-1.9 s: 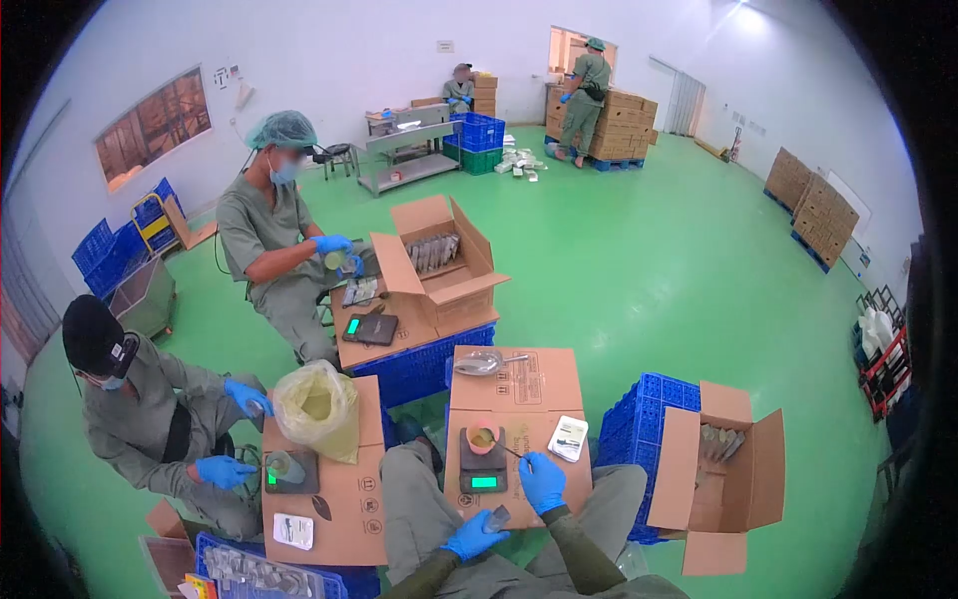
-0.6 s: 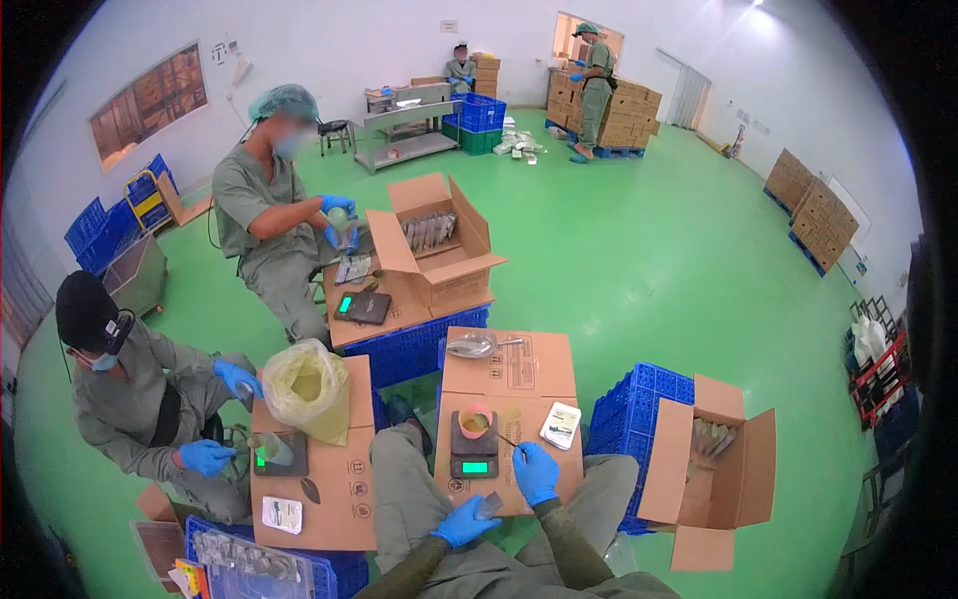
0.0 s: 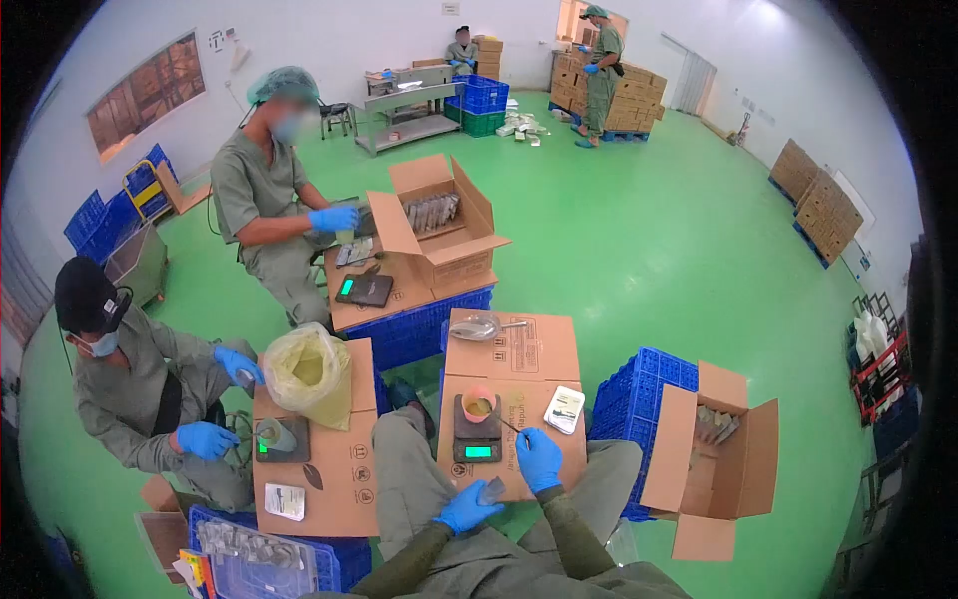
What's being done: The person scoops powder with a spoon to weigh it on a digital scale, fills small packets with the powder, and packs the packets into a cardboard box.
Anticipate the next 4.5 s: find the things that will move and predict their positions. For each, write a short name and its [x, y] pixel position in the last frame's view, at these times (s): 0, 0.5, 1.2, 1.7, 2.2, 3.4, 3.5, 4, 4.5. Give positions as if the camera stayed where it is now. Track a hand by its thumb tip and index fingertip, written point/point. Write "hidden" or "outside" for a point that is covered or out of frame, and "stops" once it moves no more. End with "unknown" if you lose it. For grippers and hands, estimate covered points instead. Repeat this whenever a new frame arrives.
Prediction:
long metal spoon: [506, 422] [516, 415] [500, 413] [504, 410] [507, 412] [510, 402] [512, 400] [340, 362] [307, 373]
right hand: [520, 437]/[524, 435] [518, 431]/[522, 434] [517, 428]/[520, 425] [522, 428]/[524, 426] [523, 430]/[526, 425] [529, 426]/[531, 422] [532, 424]/[534, 420] [367, 370]/[372, 369] [318, 373]/[323, 375]

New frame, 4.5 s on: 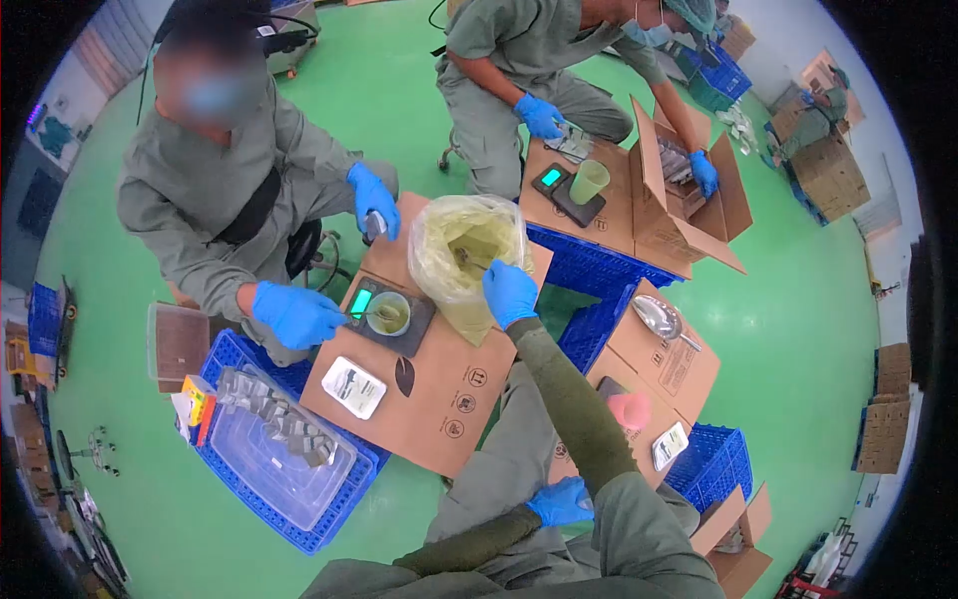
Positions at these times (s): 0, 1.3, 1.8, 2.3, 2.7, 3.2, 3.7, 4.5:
long metal spoon: [474, 264] hidden [674, 457] [667, 460] [686, 459] [698, 439] [493, 276] [508, 262]
small foil packet: hidden [682, 414] [685, 411] [568, 508] [566, 499] [574, 485] stops
left hand: [592, 513]/[579, 495] [689, 441]/[702, 363] [690, 447]/[701, 382] [573, 529]/[579, 491] [567, 518]/[574, 490] [579, 504]/[579, 472] [593, 501]/[595, 473] [592, 501]/[588, 472]
right hand: [490, 273]/[494, 277] [656, 387]/[652, 379] [671, 469]/[672, 468] [661, 471]/[662, 469] [675, 477]/[671, 475] [687, 467]/[684, 464] [508, 279]/[515, 281] [526, 271]/[529, 276]

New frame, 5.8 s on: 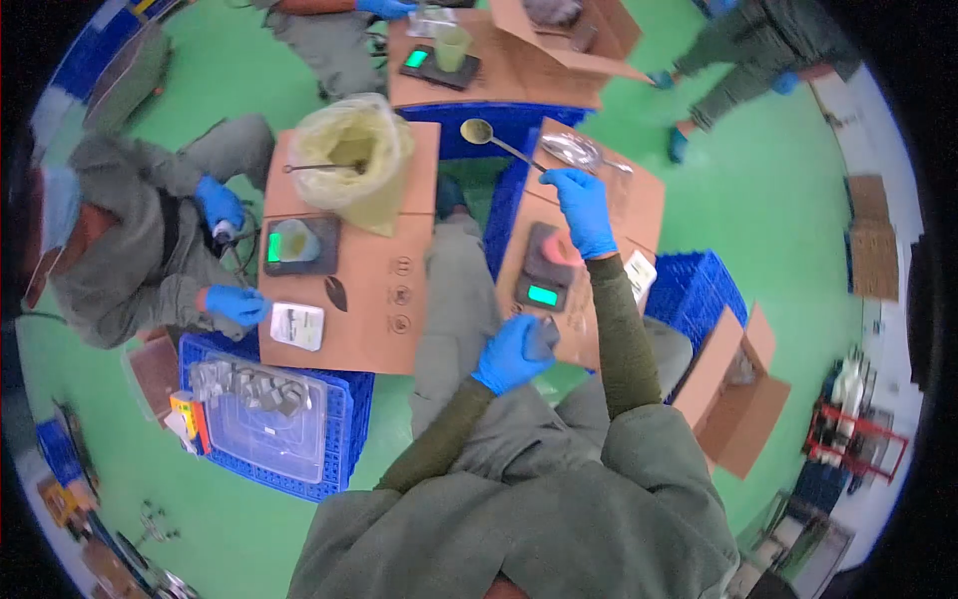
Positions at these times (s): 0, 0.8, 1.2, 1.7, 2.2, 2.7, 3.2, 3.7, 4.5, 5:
long metal spoon: [506, 147] [602, 272] [627, 274] [603, 305] stops
pink plastic cup: [558, 249] [558, 249] [558, 249] [558, 249] [558, 249] [558, 249] [558, 249] [558, 249] [600, 247] [595, 249]
small foil packet: [540, 338] [541, 345] [535, 342] [539, 334] [559, 363] [540, 322] [554, 307] [541, 299] [557, 247] [555, 251]
left hand: [548, 353]/[542, 330] [550, 366]/[535, 330] [546, 363]/[532, 325] [551, 356]/[536, 318] [555, 374]/[555, 349] [551, 342]/[538, 306] [558, 321]/[555, 295] [551, 316]/[541, 283] [569, 264]/[555, 238] [563, 264]/[551, 237]
right hand: [553, 181]/[544, 182] [619, 303]/[621, 301] [633, 305]/[627, 306] [616, 320]/[625, 314] [573, 376]/[570, 360] [596, 311]/[600, 298] [567, 314]/[567, 302] [584, 301]/[593, 281] [598, 272]/[615, 228] [607, 270]/[605, 228]

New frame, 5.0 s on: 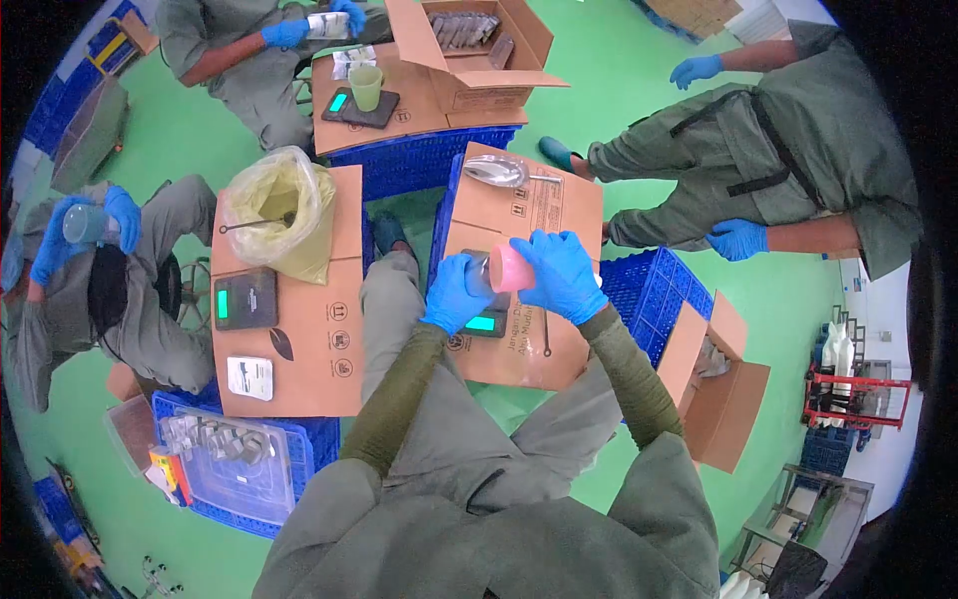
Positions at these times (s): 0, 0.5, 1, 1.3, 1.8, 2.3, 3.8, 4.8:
right hand: [527, 289]/[517, 246] [526, 276]/[511, 245] [525, 272]/[506, 244] [527, 272]/[506, 244] [528, 271]/[506, 241] [527, 270]/[506, 240] [530, 261]/[505, 234] [510, 244]/[508, 243]

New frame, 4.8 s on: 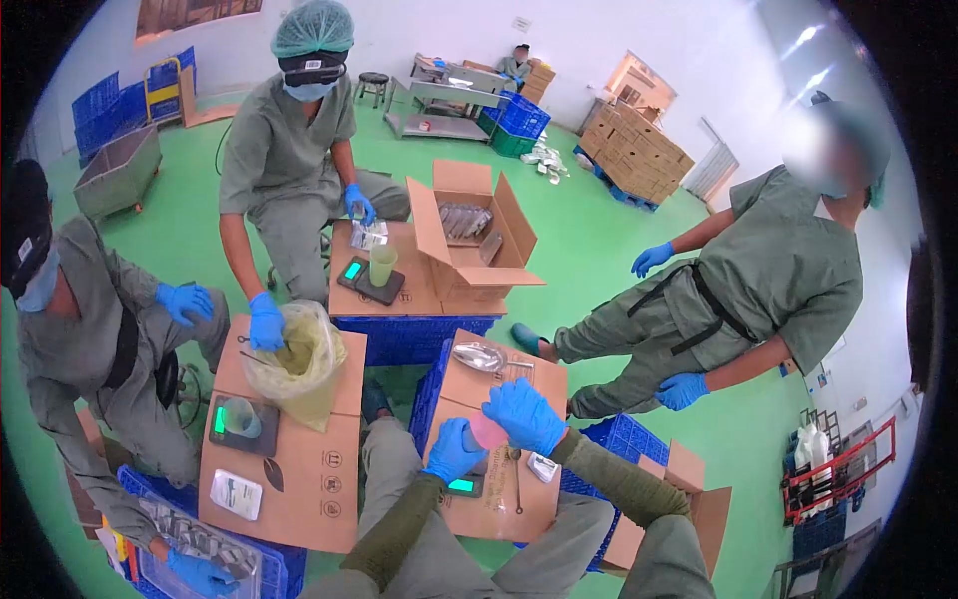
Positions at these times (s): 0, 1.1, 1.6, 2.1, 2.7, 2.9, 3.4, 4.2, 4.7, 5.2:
small foil packet: [470, 439] [451, 442] [454, 474] [487, 498] [687, 536] [676, 537] [645, 528] stops
left hand: [485, 450]/[468, 428] [463, 456]/[444, 432] [469, 486]/[450, 466] [493, 513]/[476, 488] [464, 531]/[462, 519] [465, 528]/[461, 526] [464, 528]/[460, 527] [532, 506]/[535, 504] [497, 521]/[498, 517] [492, 526]/[494, 523]
right hand: [501, 416]/[499, 416] [469, 453]/[490, 436] [485, 506]/[508, 481] [502, 517]/[504, 515] [692, 544]/[690, 546] [678, 539]/[675, 542] [648, 535]/[645, 536] [534, 533]/[555, 511] [541, 467]/[546, 468] [533, 473]/[543, 467]

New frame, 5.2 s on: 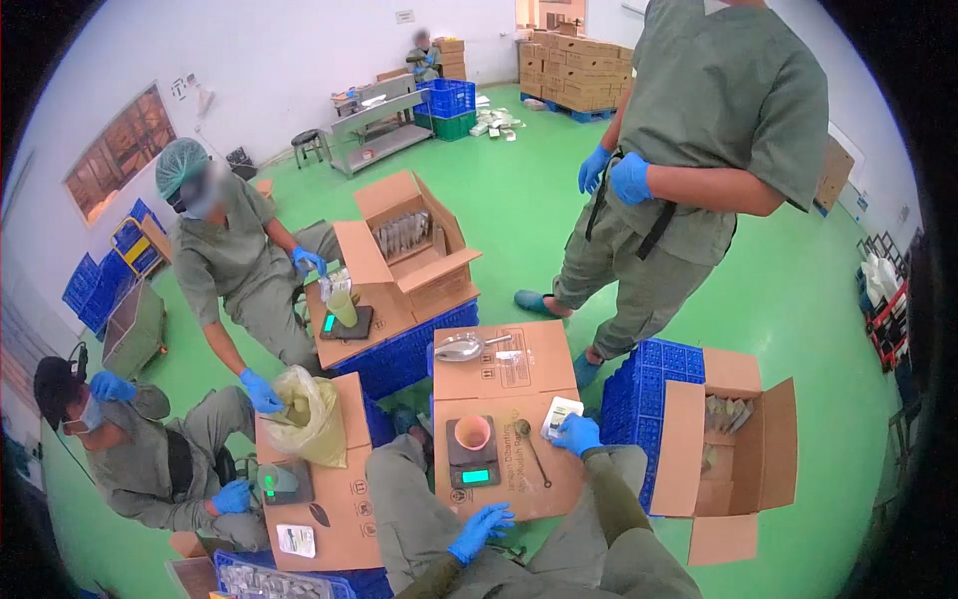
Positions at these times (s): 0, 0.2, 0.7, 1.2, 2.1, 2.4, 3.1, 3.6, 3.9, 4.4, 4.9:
small foil packet: [561, 418] [561, 418] [569, 408] [582, 391] [561, 415] [563, 417] [550, 479] [506, 517] [508, 547] [494, 549] [492, 560]
left hand: [497, 512]/[506, 507] [489, 506]/[500, 502] [488, 508]/[495, 504] [514, 506]/[517, 501] [510, 531]/[514, 531] [511, 529]/[515, 531] [525, 468]/[525, 463] [498, 498]/[499, 500] [509, 528]/[508, 522] [498, 530]/[497, 526] [504, 537]/[499, 537]
right hand: [551, 442]/[562, 431] [550, 442]/[562, 433] [564, 427]/[570, 429] [584, 418]/[588, 420] [561, 424]/[577, 405] [571, 412]/[578, 411] [547, 499]/[544, 495] [545, 514]/[567, 491] [507, 535]/[512, 517] [503, 538]/[505, 531] [508, 543]/[511, 530]

